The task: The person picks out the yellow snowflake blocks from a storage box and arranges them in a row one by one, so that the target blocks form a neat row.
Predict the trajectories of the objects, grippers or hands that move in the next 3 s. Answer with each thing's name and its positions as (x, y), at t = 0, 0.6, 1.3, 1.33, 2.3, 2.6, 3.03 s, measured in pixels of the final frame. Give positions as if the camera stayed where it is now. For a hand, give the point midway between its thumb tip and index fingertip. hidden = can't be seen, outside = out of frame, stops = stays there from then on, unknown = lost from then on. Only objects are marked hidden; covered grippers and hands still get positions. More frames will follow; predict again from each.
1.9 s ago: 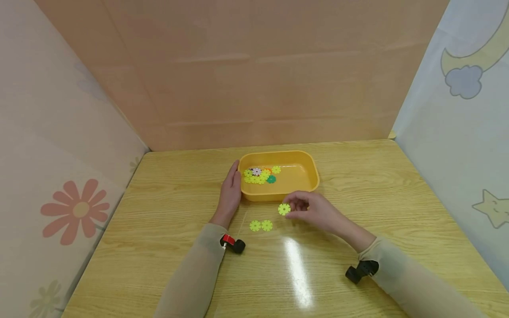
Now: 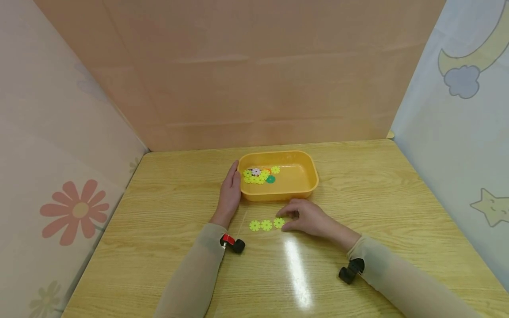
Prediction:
right hand: (283, 226) (283, 226) (283, 226) (283, 226) (289, 193) (287, 177) (282, 165)

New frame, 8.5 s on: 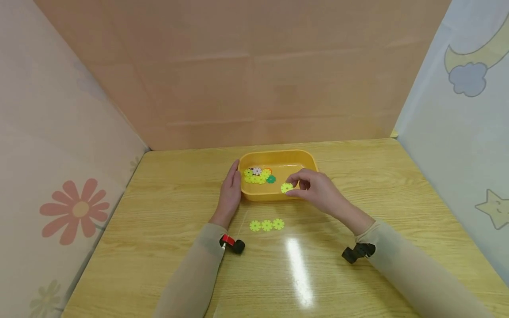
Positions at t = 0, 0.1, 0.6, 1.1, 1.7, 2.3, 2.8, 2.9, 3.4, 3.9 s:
yellow snowflake block: (287, 188) (288, 191) (292, 209) (293, 217) (292, 221) stops
right hand: (290, 191) (293, 195) (296, 214) (296, 221) (295, 224) (296, 223) (296, 224) (295, 223) (296, 205) (283, 176)

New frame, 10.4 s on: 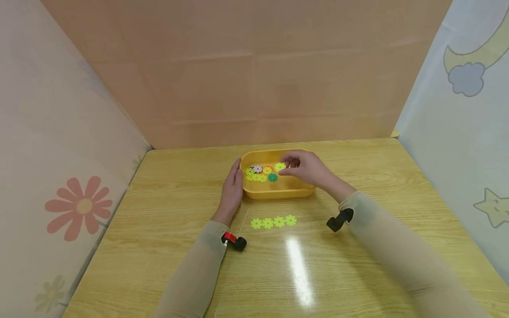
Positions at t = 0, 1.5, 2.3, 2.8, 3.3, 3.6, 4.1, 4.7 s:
yellow snowflake block: (280, 167) (304, 208) (301, 216) (300, 218) stops
right hand: (283, 170) (309, 212) (306, 219) (304, 221) (305, 222) (306, 220) (302, 200) (285, 174)

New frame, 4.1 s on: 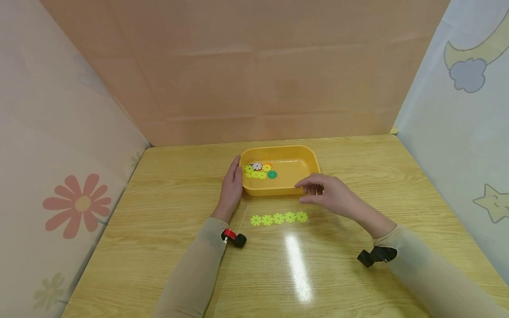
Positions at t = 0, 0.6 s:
right hand: (303, 197) (286, 171)

